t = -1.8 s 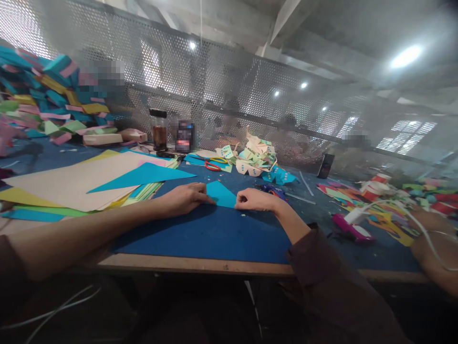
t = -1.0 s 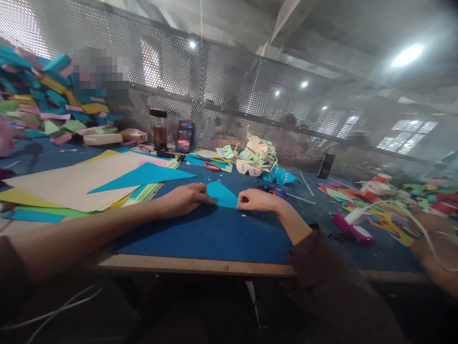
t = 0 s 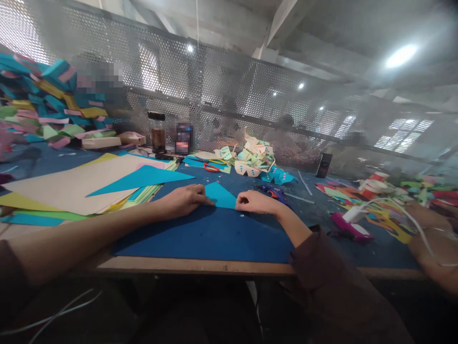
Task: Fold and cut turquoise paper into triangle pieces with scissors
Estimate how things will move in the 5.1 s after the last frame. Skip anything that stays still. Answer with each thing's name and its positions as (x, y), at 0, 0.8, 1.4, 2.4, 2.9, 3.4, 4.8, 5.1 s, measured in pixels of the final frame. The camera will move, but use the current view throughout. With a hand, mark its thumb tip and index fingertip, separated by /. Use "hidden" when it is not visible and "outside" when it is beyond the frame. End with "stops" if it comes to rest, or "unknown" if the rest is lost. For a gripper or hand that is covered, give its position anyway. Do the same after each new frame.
right hand: (236, 209)/(239, 210) (238, 211)/(240, 209) (241, 210)/(242, 210) (244, 210)/(244, 211) (246, 211)/(246, 211) (249, 211)/(250, 212) (257, 211)/(257, 212) (258, 211)/(258, 211)

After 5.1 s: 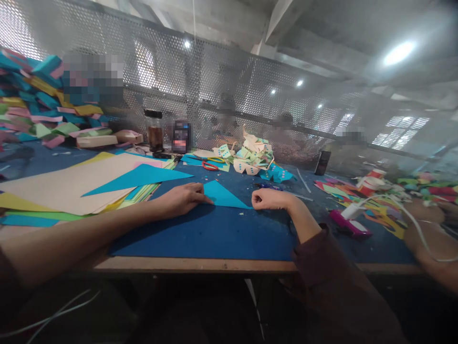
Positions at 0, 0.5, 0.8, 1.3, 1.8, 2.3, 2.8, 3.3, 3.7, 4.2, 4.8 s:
left hand: (201, 200)/(212, 205) (203, 200)/(212, 204) (203, 200)/(209, 202) (208, 201)/(203, 202) (208, 200)/(202, 201) (205, 200)/(199, 201) (204, 200)/(197, 201) stops
right hand: (257, 209)/(257, 209) (243, 192)/(243, 193) (227, 205)/(229, 205) stops

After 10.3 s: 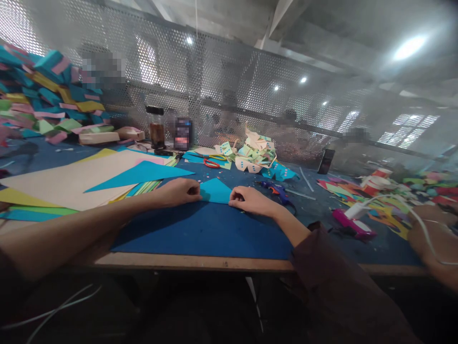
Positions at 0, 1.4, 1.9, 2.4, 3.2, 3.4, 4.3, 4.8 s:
left hand: (202, 198)/(194, 199) (202, 198)/(194, 199) (202, 198)/(193, 199) (200, 198)/(191, 198) (198, 197)/(188, 199) (196, 198)/(190, 199) (193, 197)/(186, 197) (188, 197)/(181, 196)

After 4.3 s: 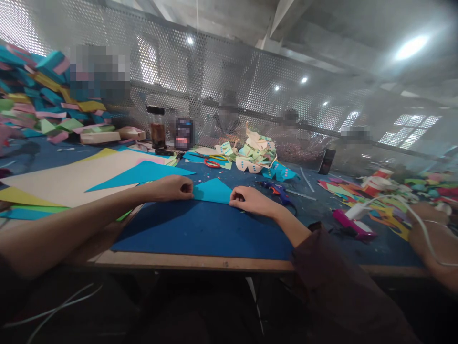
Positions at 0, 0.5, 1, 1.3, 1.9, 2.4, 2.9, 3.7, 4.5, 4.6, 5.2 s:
left hand: (194, 197)/(187, 196) (188, 196)/(182, 196) (185, 195)/(179, 196) (184, 195)/(177, 195) (179, 195)/(174, 195) (175, 193)/(170, 194) (169, 192)/(164, 193) (199, 196)/(194, 197) (208, 198)/(197, 199) stops

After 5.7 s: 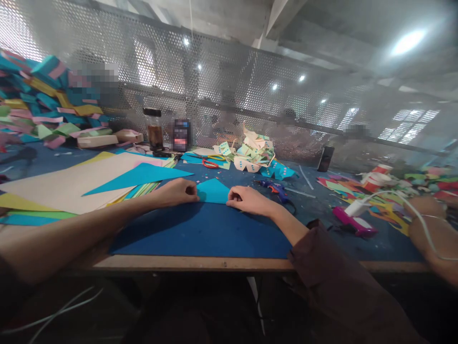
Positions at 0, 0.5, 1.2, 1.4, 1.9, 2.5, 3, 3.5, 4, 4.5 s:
left hand: (200, 199)/(192, 200) (197, 199)/(188, 200) (193, 199)/(184, 199) (190, 199)/(182, 198) (185, 199)/(177, 198) (185, 199)/(179, 199) (186, 199)/(178, 199) (185, 200)/(177, 199) (182, 199)/(175, 198) (179, 198)/(173, 198)

